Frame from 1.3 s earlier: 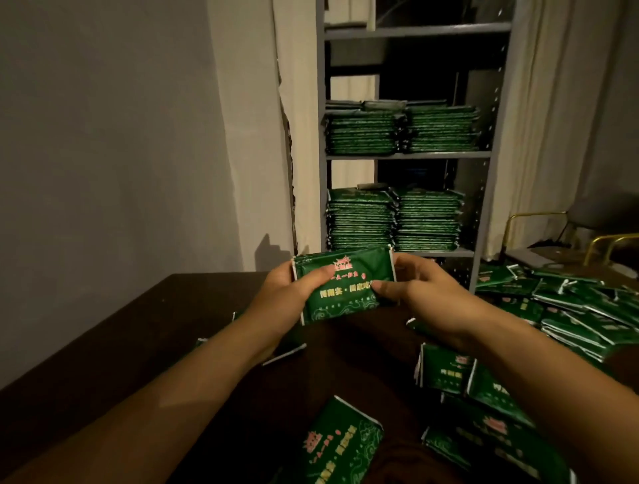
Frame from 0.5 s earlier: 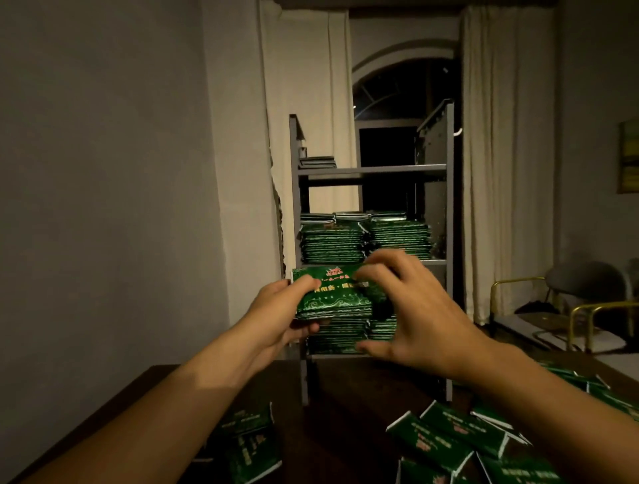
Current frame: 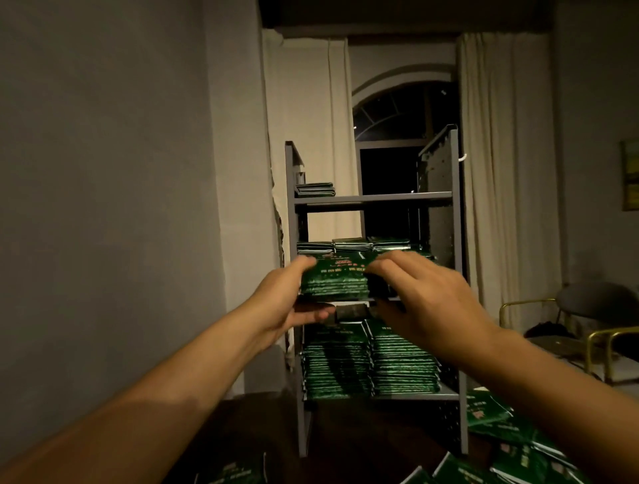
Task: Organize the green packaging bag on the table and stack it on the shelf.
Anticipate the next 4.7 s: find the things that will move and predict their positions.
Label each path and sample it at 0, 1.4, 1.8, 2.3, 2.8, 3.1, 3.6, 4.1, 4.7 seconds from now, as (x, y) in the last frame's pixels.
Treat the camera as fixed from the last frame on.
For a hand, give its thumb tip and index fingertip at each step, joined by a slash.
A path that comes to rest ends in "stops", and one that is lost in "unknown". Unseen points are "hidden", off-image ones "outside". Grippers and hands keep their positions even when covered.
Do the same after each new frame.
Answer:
bundle of green packets: (337, 277) (330, 246) stops
bundle of green packets: (235, 471) (235, 471) (235, 471) (235, 471) (235, 471) (235, 471) (235, 471) outside outside
left hand: (316, 260)/(325, 272) (309, 266)/(315, 233) (308, 258)/(308, 228) (304, 294)/(318, 280) (217, 411)/(249, 383) (179, 472)/(216, 435) outside/(236, 456) outside outside
right hand: (378, 303)/(370, 271) (340, 256)/(342, 242) (361, 246)/(360, 234) (362, 290)/(349, 276) (284, 420)/(277, 401) (250, 482)/(243, 442) outside outside outside

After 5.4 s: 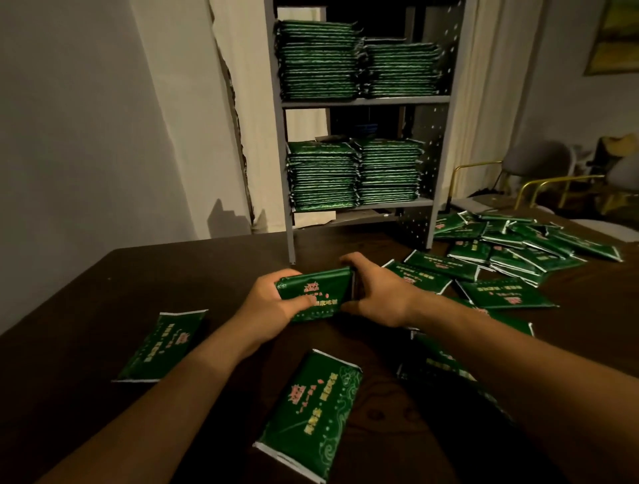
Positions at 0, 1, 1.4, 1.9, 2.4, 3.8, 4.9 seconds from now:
bundle of green packets: (316, 294) (326, 270) (329, 268) (317, 268) (318, 267) (336, 267) (354, 260)
few green packets: (416, 278) (377, 283) (380, 280) (388, 292) (381, 259) hidden hidden
left hand: (312, 300)/(313, 287) (319, 277)/(320, 266) (321, 275)/(323, 263) (312, 273)/(312, 262) (320, 272)/(311, 257) (349, 286)/(340, 261) (335, 265)/(334, 251)
right hand: (340, 307)/(338, 264) (378, 284)/(395, 267) (393, 287)/(391, 257) (405, 301)/(390, 276) (390, 251)/(381, 237) (355, 270)/(346, 243) (374, 261)/(366, 238)

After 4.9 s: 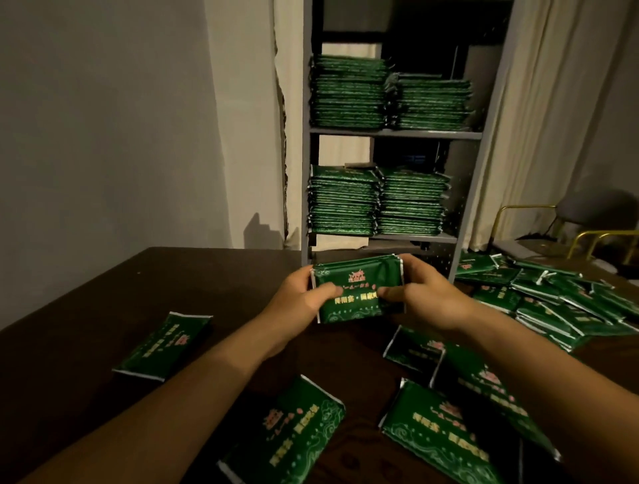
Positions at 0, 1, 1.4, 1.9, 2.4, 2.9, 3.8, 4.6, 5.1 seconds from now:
bundle of green packets: (357, 288) (419, 172) (432, 137) (469, 69) (428, 74) (421, 88) (437, 76) (429, 72) (429, 72)
left hand: (338, 291)/(339, 277) (423, 115)/(410, 155) (431, 87)/(427, 106) (400, 50)/(396, 66) (416, 62)/(426, 11) (410, 75)/(419, 50) (418, 49)/(432, 30) (547, 225)/(538, 202) (541, 255)/(507, 241)
right hand: (379, 293)/(375, 268) (490, 142)/(503, 121) (498, 148)/(507, 78) (516, 71)/(530, 29) (466, 64)/(464, 33) (450, 77)/(454, 55) (483, 65)/(488, 47) (631, 235)/(628, 220) (562, 274)/(565, 257)

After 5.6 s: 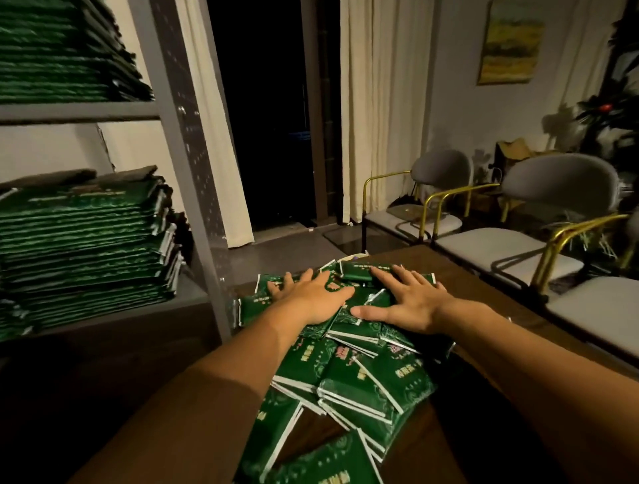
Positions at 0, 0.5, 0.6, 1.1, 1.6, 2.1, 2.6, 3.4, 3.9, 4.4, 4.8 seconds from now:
loose pile of green packets: (344, 339) (374, 412) (375, 431) outside outside outside outside outside outside outside outside
left hand: (354, 286)/(326, 266) (377, 335)/(345, 320) (379, 354)/(347, 330) (320, 448)/(299, 372) outside unknown
right hand: (351, 309)/(369, 267) (400, 383)/(395, 316) (401, 400)/(397, 326) outside/(363, 385) outside/(330, 414) unknown

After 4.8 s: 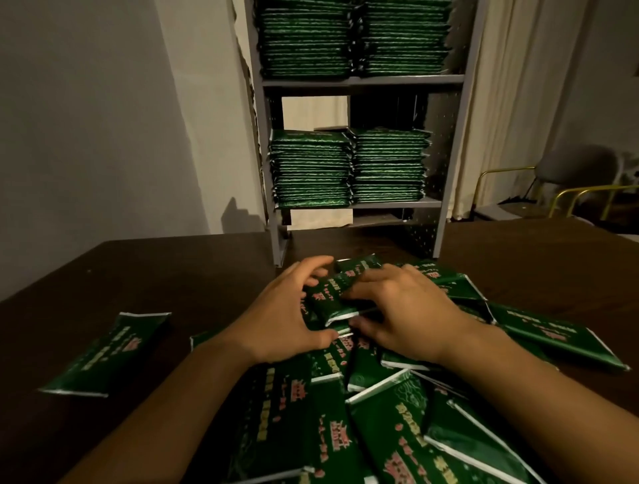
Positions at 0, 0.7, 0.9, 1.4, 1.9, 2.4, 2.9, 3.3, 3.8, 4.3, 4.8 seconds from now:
bundle of green packets: (339, 291) (335, 280) (327, 267) (338, 273) (303, 257) (323, 271) (308, 260) (320, 256) (328, 257) (331, 248) (335, 242)
left hand: (339, 337)/(336, 256) (313, 236)/(315, 262) (293, 242)/(310, 246) (316, 235)/(328, 249) (298, 256)/(297, 239) (315, 269)/(316, 258) (301, 259)/(300, 246) (308, 245)/(307, 244) (313, 255)/(311, 237) (342, 281)/(327, 246) (304, 267)/(306, 243)
right hand: (346, 317)/(339, 293) (366, 273)/(365, 248) (391, 263)/(388, 252) (369, 274)/(378, 287) (369, 301)/(378, 293) (403, 377)/(378, 293) (375, 317)/(369, 305) (409, 251)/(402, 258) (382, 285)/(383, 262) (376, 275)/(380, 266) (421, 227)/(416, 213)

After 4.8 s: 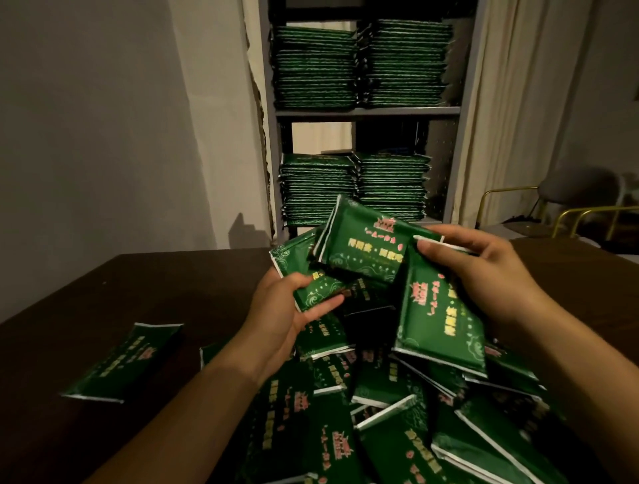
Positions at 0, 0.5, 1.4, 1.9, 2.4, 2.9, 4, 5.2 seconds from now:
bundle of green packets: (339, 259) (343, 286) (355, 310) (356, 305) (364, 236) (365, 151) outside outside
left hand: (311, 282)/(313, 259) (333, 289)/(333, 267) (329, 321)/(332, 279) (339, 317)/(328, 262) (335, 252)/(334, 205) (325, 168)/(325, 128) outside outside
right hand: (420, 247)/(415, 234) (392, 270)/(405, 299) (385, 320)/(376, 282) (384, 314)/(372, 275) (401, 248)/(394, 203) (412, 158)/(396, 124) outside outside

